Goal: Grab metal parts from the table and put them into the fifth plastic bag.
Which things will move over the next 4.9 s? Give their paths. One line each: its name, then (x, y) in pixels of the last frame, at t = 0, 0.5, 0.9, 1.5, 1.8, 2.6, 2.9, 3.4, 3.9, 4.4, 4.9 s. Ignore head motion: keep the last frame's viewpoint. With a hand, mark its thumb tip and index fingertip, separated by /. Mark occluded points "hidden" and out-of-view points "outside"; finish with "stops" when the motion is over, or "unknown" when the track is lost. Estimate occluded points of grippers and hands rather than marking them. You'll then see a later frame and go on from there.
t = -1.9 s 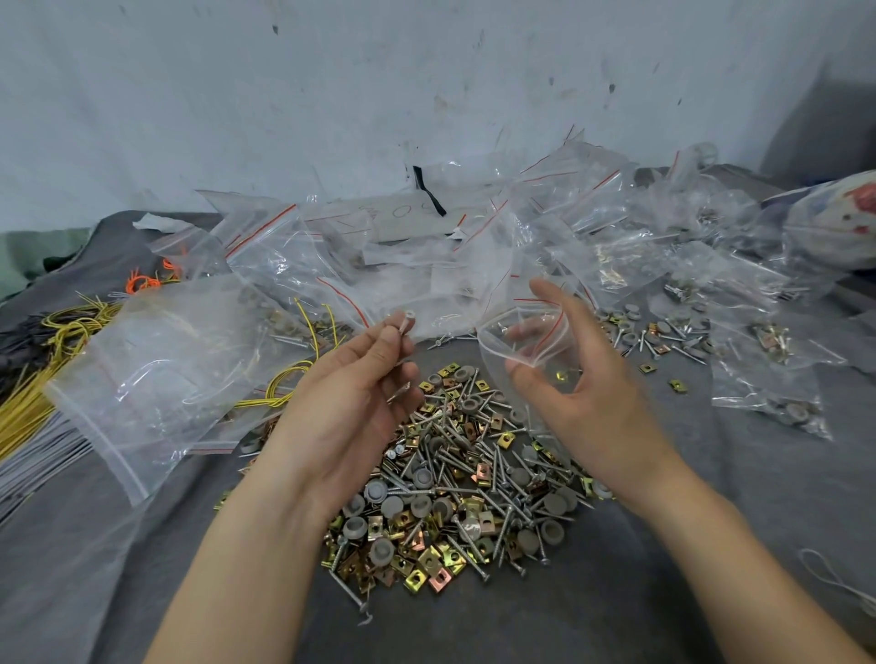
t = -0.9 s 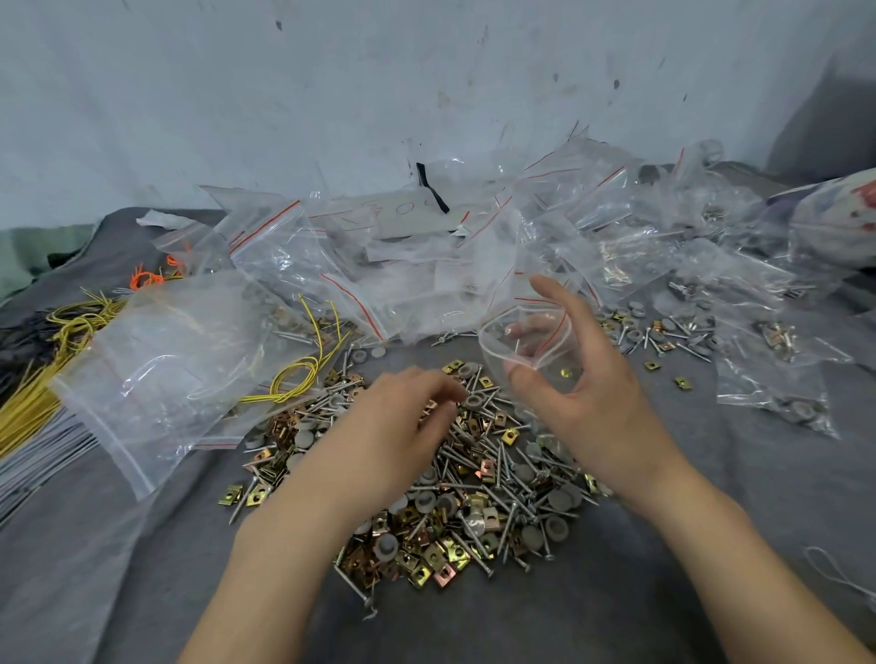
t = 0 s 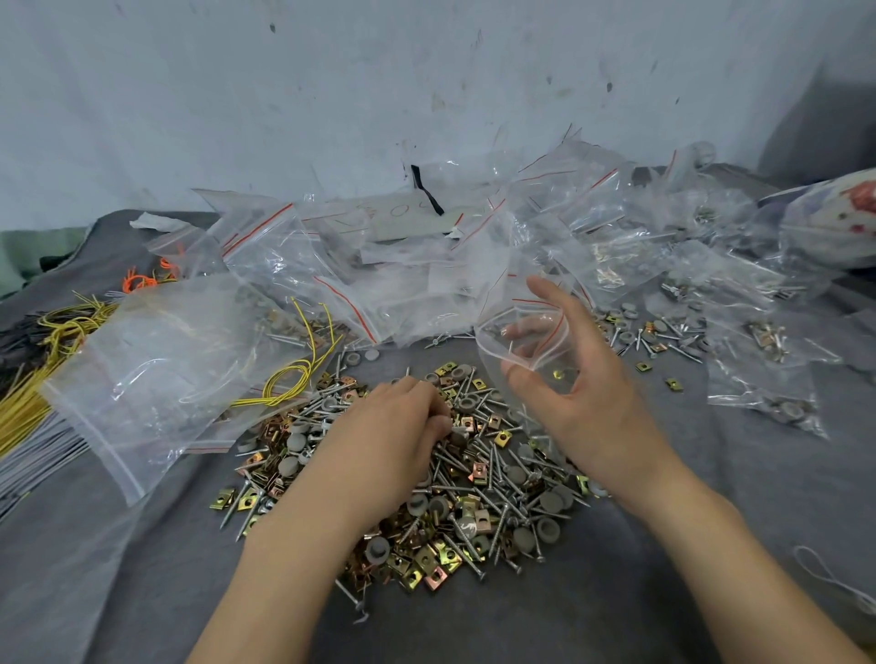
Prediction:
silver screw: hidden (426, 346) (412, 334) (440, 313) (483, 300) hidden hidden hidden hidden hidden hidden
silver screw: hidden hidden hidden hidden hidden hidden hidden hidden (436, 372) (436, 340) (425, 333)
left hand: (452, 407)/(449, 410) (422, 343)/(440, 362) (411, 340)/(424, 334) (426, 306)/(420, 276) (463, 278)/(477, 258) (437, 304)/(450, 293) (457, 419)/(461, 402) (459, 417)/(454, 416) (424, 360)/(440, 343) (423, 349)/(440, 350) (422, 349)/(446, 343)
right hand: (506, 370)/(521, 280) (503, 369)/(521, 282) (502, 369)/(522, 280) (515, 352)/(534, 273) (522, 347)/(543, 270) (519, 348)/(538, 272) (520, 346)/(541, 270) (521, 343)/(542, 268) (522, 342)/(545, 269) (516, 344)/(538, 269) (511, 350)/(530, 275)

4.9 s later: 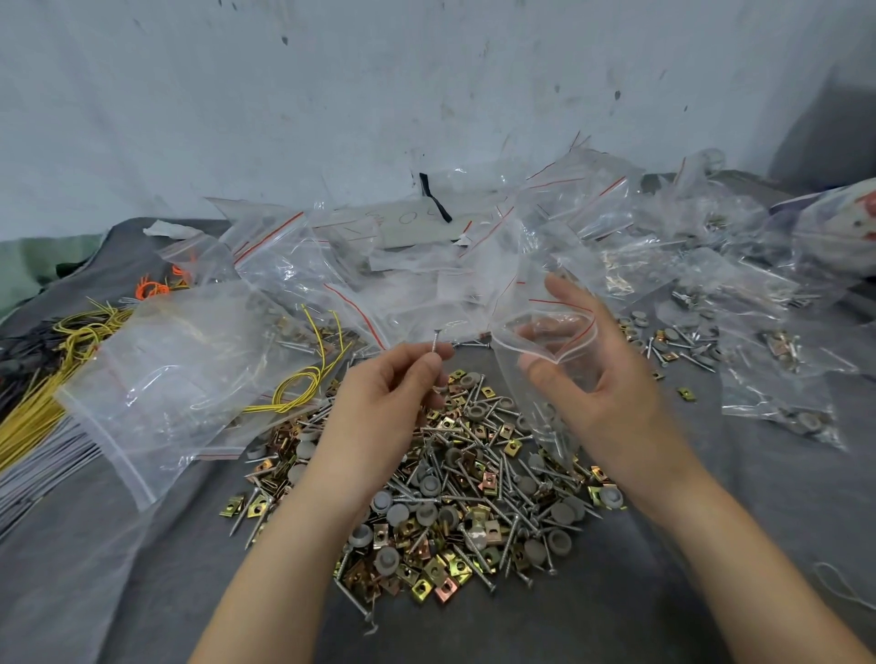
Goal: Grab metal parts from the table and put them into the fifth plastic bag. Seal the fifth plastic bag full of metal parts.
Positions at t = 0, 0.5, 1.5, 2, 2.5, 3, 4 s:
clear zip bag with red stripe: (546, 379) (542, 379) (575, 357) (587, 356) (521, 353) (501, 372) (518, 380)
silver screw: (435, 341) (490, 304) hidden hidden hidden hidden hidden
left hand: (432, 357)/(456, 351) (465, 298)/(490, 283) (456, 340)/(467, 323) (494, 360)/(512, 357) (480, 373)/(486, 393) (474, 351)/(486, 360) (462, 336)/(477, 343)
right hand: (522, 360)/(541, 283) (518, 368)/(535, 281) (608, 297)/(569, 265) (635, 294)/(579, 277) (563, 313)/(537, 306) (545, 318)/(513, 318) (576, 321)/(549, 319)

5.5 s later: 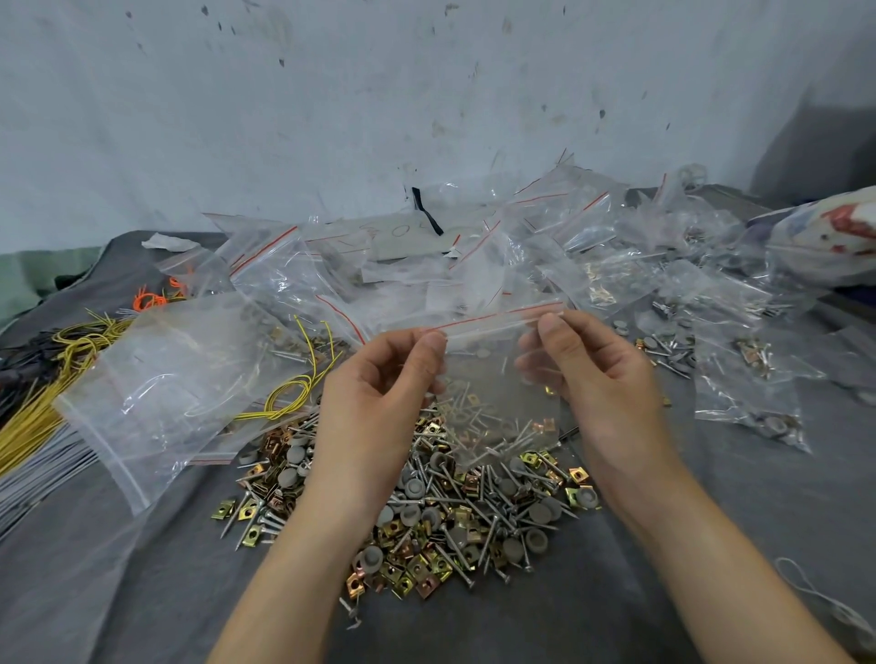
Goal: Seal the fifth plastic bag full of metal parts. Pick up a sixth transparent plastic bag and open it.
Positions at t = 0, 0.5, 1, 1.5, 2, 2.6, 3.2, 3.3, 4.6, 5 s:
clear zip bag with red stripe: (495, 386) (494, 386) (488, 387) (449, 387) (470, 390) (490, 392) (617, 343) (657, 337) (604, 380) (595, 384)
left hand: (438, 338)/(447, 349) (436, 338)/(447, 355) (430, 336)/(441, 359) (392, 326)/(405, 344) (437, 326)/(445, 341) (471, 364)/(470, 348) (463, 405)/(474, 398) (469, 421)/(475, 412) (478, 436)/(477, 419) (450, 410)/(441, 399)
right hand: (546, 321)/(524, 316) (546, 322)/(523, 317) (541, 325)/(517, 319) (494, 371)/(491, 351) (512, 337)/(504, 307) (518, 333)/(489, 330) (677, 304)/(653, 278) (695, 299)/(675, 266) (622, 382)/(597, 344) (614, 374)/(588, 357)

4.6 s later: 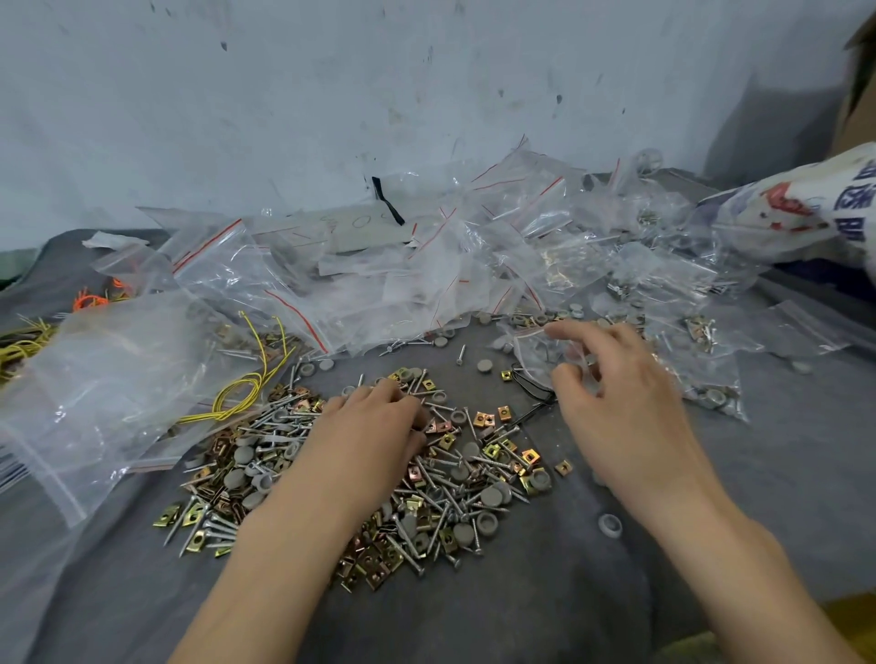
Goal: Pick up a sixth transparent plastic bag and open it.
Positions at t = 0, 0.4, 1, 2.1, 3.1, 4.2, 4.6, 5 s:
clear zip bag with red stripe: (547, 361) (539, 366) (537, 364) (523, 368) (520, 372) (515, 371) (511, 375) (508, 366)
left hand: (431, 424)/(431, 407) (402, 399)/(394, 389) (436, 419)/(430, 407) (499, 354)/(517, 326) (459, 421)/(466, 403) (444, 411)/(448, 402) (487, 358)/(500, 343) (502, 369)/(500, 319)
right hand: (564, 363)/(541, 326) (557, 355)/(531, 339) (549, 365)/(531, 328) (537, 369)/(514, 334) (534, 378)/(510, 350) (530, 375)/(524, 386) (520, 374)/(509, 350) (516, 379)/(506, 339)

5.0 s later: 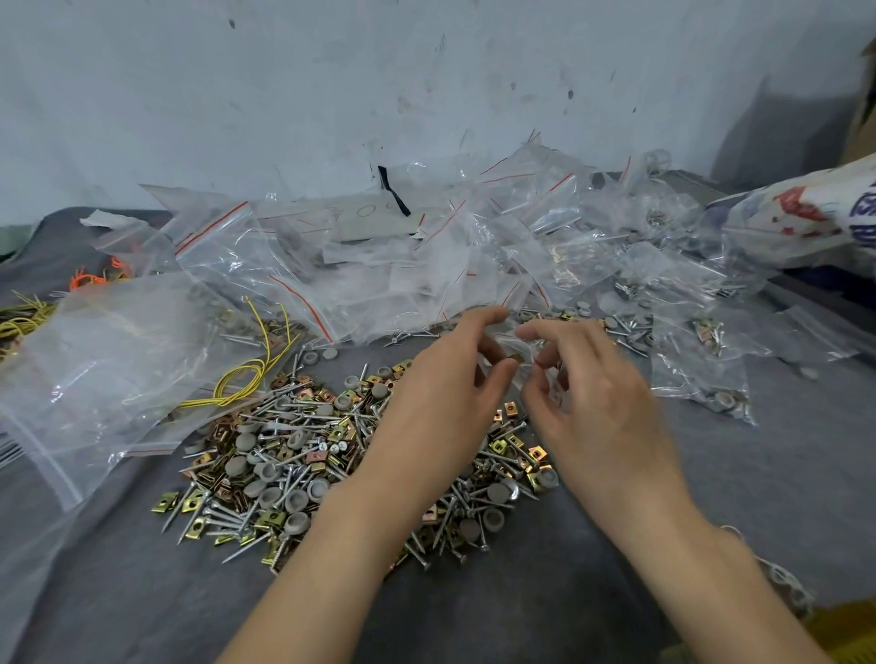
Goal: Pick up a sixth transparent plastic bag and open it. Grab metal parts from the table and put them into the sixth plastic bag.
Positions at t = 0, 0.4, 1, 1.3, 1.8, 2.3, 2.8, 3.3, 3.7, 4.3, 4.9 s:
small brass clip nut: hidden hidden hidden hidden hidden (422, 364) (476, 362) hidden hidden hidden hidden
left hand: (515, 363)/(515, 313) (518, 371)/(526, 309) (378, 352)/(382, 336) (372, 378)/(373, 379) (369, 376)/(379, 377) (415, 368)/(431, 360) (468, 367)/(493, 353) (524, 365)/(534, 336) (392, 323)/(384, 282) (372, 390)/(375, 389) (436, 388)/(428, 382)
right hand: (530, 374)/(521, 333) (518, 381)/(507, 346) (538, 365)/(517, 336) (540, 363)/(520, 338) (536, 362)/(517, 339) (537, 365)/(517, 342) (540, 365)/(522, 338) (539, 364)/(526, 331) (542, 365)/(529, 333) (546, 359)/(530, 325) (549, 359)/(535, 325)

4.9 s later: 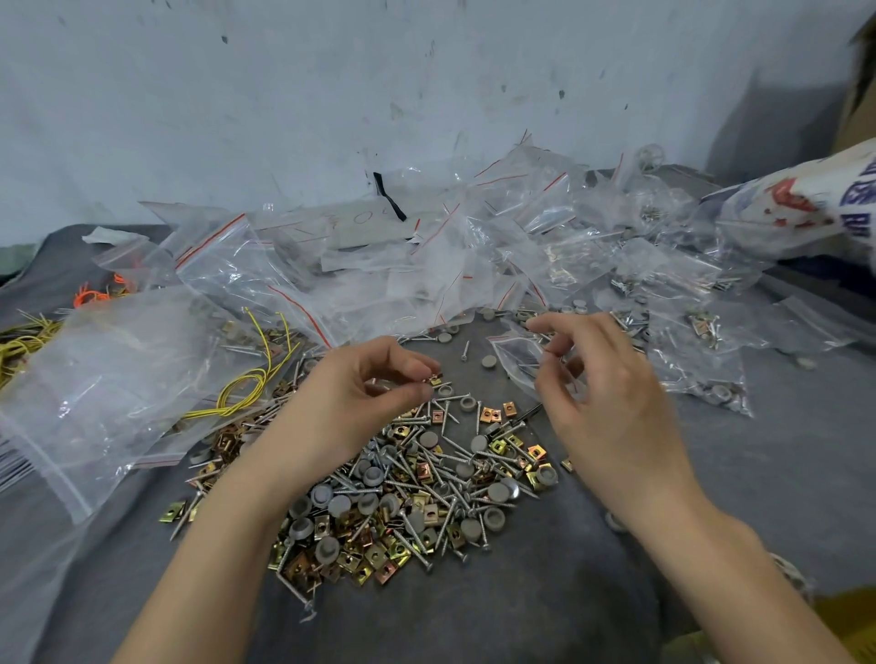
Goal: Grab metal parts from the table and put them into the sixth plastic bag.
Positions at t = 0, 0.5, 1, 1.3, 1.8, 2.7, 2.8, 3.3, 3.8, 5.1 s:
small brass clip nut: (434, 381) (471, 347) hidden hidden hidden hidden hidden hidden hidden hidden
small brass clip nut: hidden hidden hidden hidden hidden hidden hidden (477, 338) (535, 352) hidden
left hand: (433, 390)/(425, 385) (474, 355)/(492, 343) (515, 346)/(530, 323) (474, 367)/(487, 347) (484, 409)/(502, 389) (474, 386)/(481, 384) (466, 367)/(481, 365) (480, 341)/(475, 341) (529, 354)/(535, 348) (496, 395)/(486, 399)

